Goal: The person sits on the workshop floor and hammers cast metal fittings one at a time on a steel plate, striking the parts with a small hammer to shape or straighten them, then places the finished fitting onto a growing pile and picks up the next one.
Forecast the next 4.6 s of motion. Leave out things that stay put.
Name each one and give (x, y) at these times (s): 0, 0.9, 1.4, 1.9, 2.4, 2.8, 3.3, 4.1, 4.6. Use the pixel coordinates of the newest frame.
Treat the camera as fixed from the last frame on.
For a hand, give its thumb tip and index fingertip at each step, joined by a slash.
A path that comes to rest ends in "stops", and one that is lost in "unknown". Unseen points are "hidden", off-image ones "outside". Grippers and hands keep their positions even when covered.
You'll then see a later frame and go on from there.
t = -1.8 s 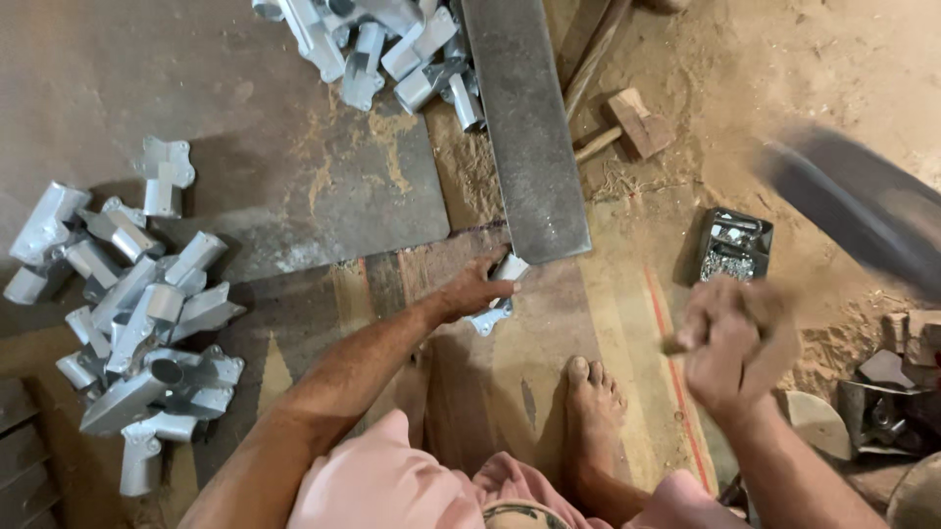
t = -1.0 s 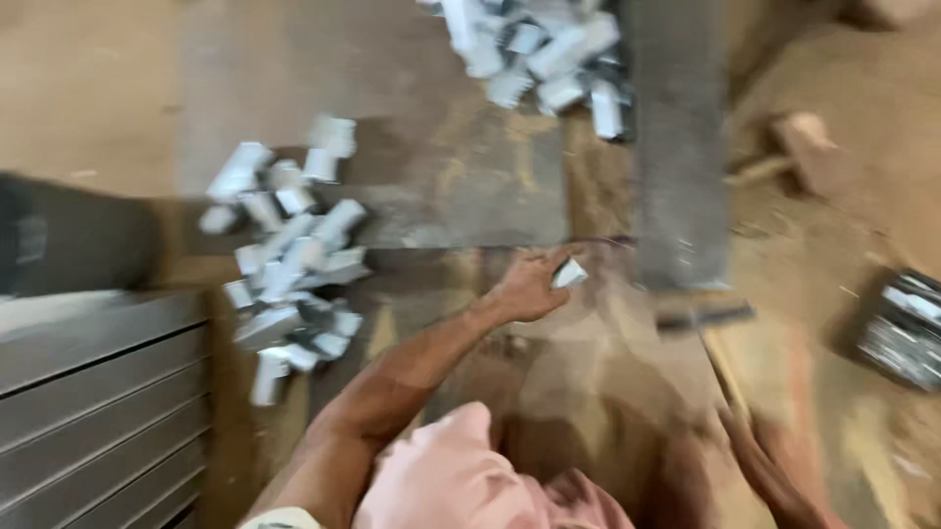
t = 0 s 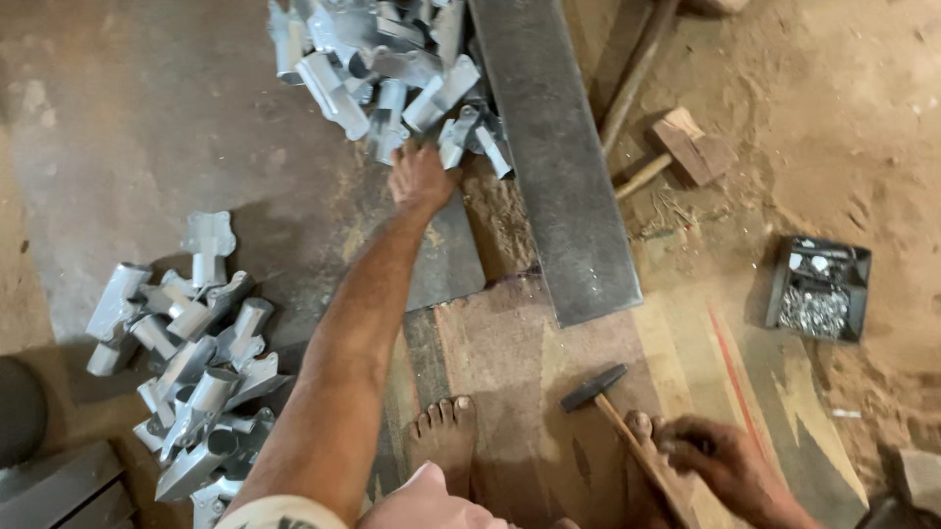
small hammer with wooden handle: (620, 426) (620, 426) (620, 426) (620, 426) (620, 426) (628, 426) (647, 395) (661, 386) (651, 395)
silver metal fitting: (456, 140) (408, 317) (483, 384) (541, 421) (531, 405) (545, 362) (547, 363) (548, 357) (544, 356)
left hand: (461, 174)/(432, 144) (399, 288)/(418, 283) (507, 364)/(501, 323) (563, 433)/(571, 364) (548, 410)/(551, 348) (560, 361)/(542, 308) (563, 360)/(546, 310) (563, 357)/(546, 310) (562, 355)/(553, 308)
right hand: (667, 447)/(661, 439) (562, 336)/(575, 323) (582, 373)/(578, 353) (579, 411)/(575, 411) (597, 422)/(599, 399) (656, 476)/(685, 476) (679, 451)/(690, 447) (667, 424)/(688, 416) (682, 409)/(681, 421)

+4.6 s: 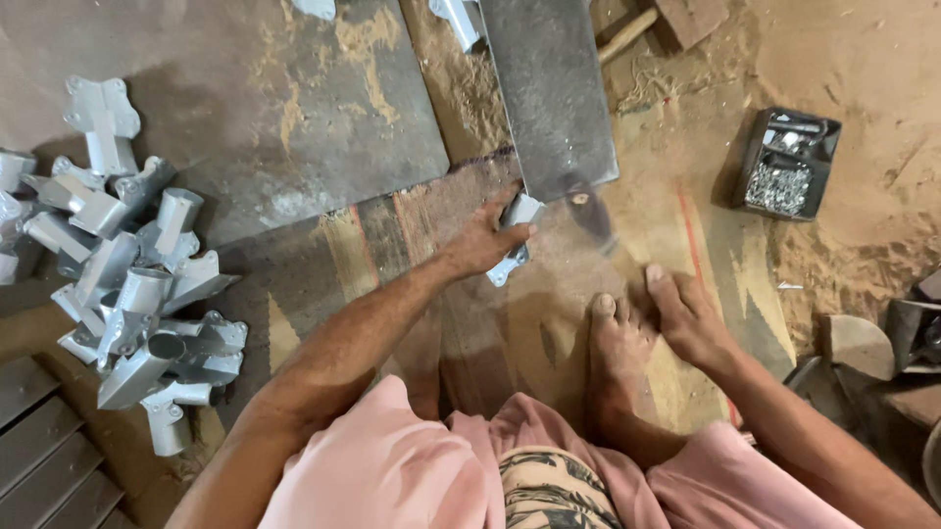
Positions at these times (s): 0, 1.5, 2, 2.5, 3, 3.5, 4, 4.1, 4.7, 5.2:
small hammer with wooden handle: (620, 262) (591, 297) (592, 305) (592, 305) (592, 305) (592, 305) (592, 305) (592, 305) (590, 304) (599, 308)
silver metal fitting: (513, 235) (297, 182) (130, 245) stops
silver metal fitting: hidden outside outside (395, 29) (331, 135) (371, 214) (484, 275) (500, 284) (493, 267) (513, 239)
left hand: (532, 231)/(523, 184) (297, 196)/(282, 157) (339, 81)/(325, 32) (385, 79)/(363, 42) (282, 145)/(280, 91) (370, 186)/(387, 159) (506, 267)/(503, 223) (527, 283)/(532, 233) (510, 267)/(513, 207) (533, 239)/(511, 188)
right hand: (651, 269)/(648, 284) (624, 333)/(636, 339) (633, 313)/(620, 301) (636, 314)/(639, 319) (569, 224)/(565, 212) (535, 210)/(539, 200) (549, 266)/(537, 249) (542, 273)/(537, 280) (613, 309)/(636, 305) (639, 338)/(659, 339)

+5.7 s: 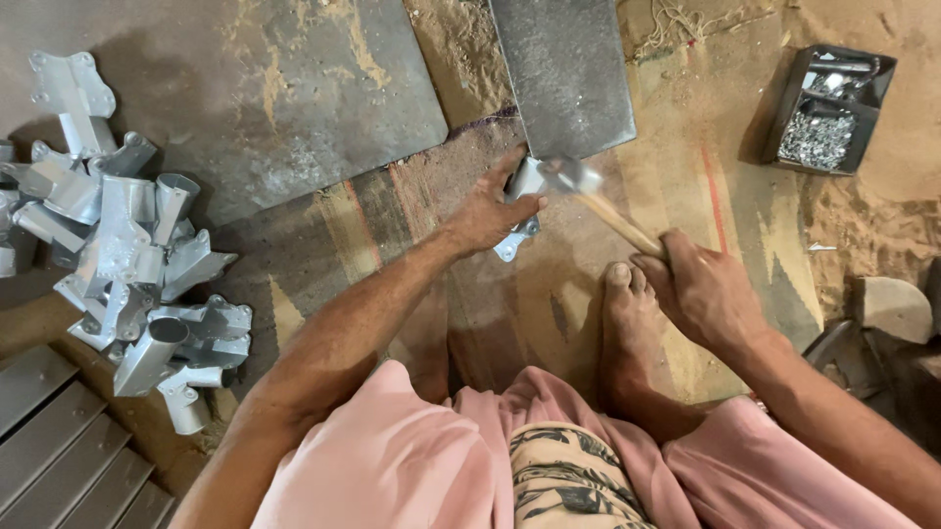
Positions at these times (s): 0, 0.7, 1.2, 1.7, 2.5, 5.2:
small hammer with wooden handle: (617, 223) (611, 207) (634, 197) (643, 219) (674, 151) (593, 274)
silver metal fitting: (520, 206) (519, 202) (520, 199) (518, 198) (515, 195) (38, 306)
right hand: (644, 267)/(670, 260) (643, 254)/(674, 246) (649, 247)/(675, 241) (646, 248)/(674, 233) (701, 219)/(710, 209) (901, 161)/(889, 167)

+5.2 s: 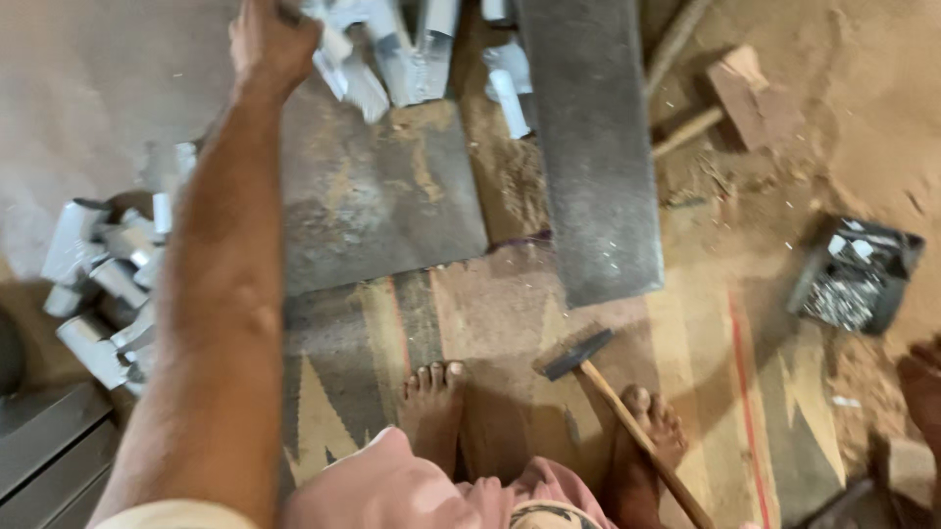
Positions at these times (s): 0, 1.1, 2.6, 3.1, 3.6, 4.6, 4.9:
small hammer with wooden handle: (615, 403) (615, 403) (615, 403) (616, 397) (635, 387) (638, 353) (635, 344)
silver metal fitting: hidden (322, 329) (524, 419) (514, 381) (548, 344) stops
right hand: (939, 341)/(927, 344) (577, 305)/(575, 298) (568, 375)/(569, 382) (620, 415)/(638, 394) (667, 425)/(689, 433) (665, 401)/(693, 400) (661, 396)/(692, 391)

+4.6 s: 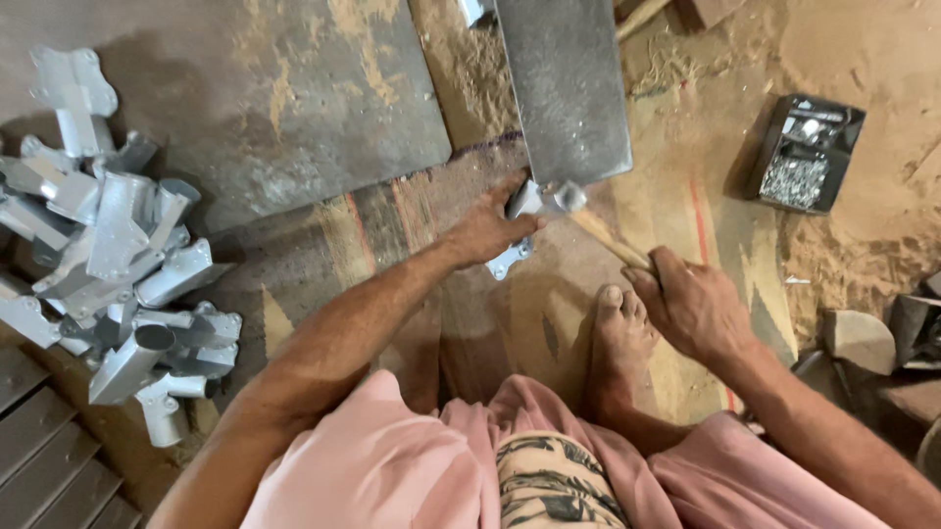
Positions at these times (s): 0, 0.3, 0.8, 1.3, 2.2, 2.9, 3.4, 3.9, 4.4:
small hammer with wooden handle: (606, 238) (602, 229) (705, 288) (604, 225) (597, 307) stops
silver metal fitting: (516, 231) (513, 229) (515, 222) (511, 226) hidden (155, 312) stops
silver metal fitting: (475, 10) (475, 10) (475, 10) (475, 10) (475, 10) (475, 10) (308, 4) (316, 125) (418, 233)
left hand: (544, 222)/(526, 167) (540, 218)/(528, 166) (541, 213)/(534, 174) (541, 213)/(538, 164) (170, 227)/(117, 169) (452, 74)/outside (344, 37)/outside (252, 108)/(265, 49) (444, 222)/(443, 161)
right hand: (634, 282)/(659, 280) (630, 278)/(658, 272) (685, 245)/(666, 242) (640, 244)/(669, 244) (654, 304)/(642, 296) (665, 305)/(654, 311) (632, 274)/(624, 268) (536, 205)/(547, 194) (573, 192)/(561, 188)

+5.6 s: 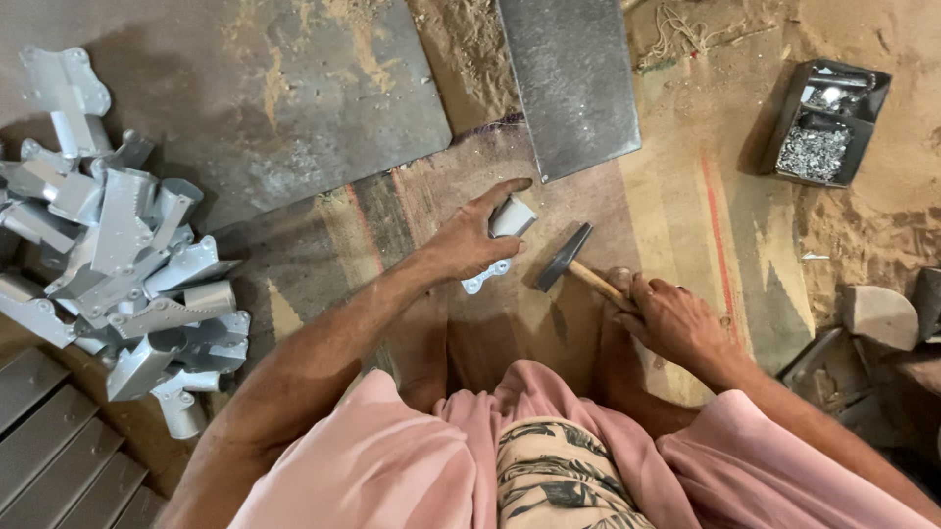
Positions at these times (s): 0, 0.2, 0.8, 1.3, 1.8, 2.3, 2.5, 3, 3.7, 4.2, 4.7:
small hammer with wooden handle: (600, 285) (605, 279) (647, 244) (647, 237) (611, 218) (643, 192) (719, 254) (667, 225) (692, 173) (681, 207) (895, 119)
silver metal fitting: (498, 241) (515, 229) (523, 216) (524, 211) (523, 210) (522, 206) (522, 203) (521, 198) (494, 195) (520, 199) (519, 198)
left hand: (517, 248)/(523, 182) (534, 231)/(524, 164) (547, 214)/(528, 158) (551, 208)/(529, 152) (547, 207)/(529, 149) (545, 201)/(533, 147) (546, 199)/(540, 146) (543, 195)/(537, 137) (519, 194)/(512, 137) (555, 201)/(530, 137) (550, 200)/(541, 134)
right hand: (619, 314)/(634, 289) (633, 307)/(657, 300) (666, 281)/(677, 276) (651, 260)/(670, 246) (637, 262)/(664, 251) (668, 234)/(675, 245) (686, 249)/(678, 222) (700, 220)/(691, 230) (693, 211)/(712, 192) (693, 247)/(701, 234) (755, 204)/(729, 219)

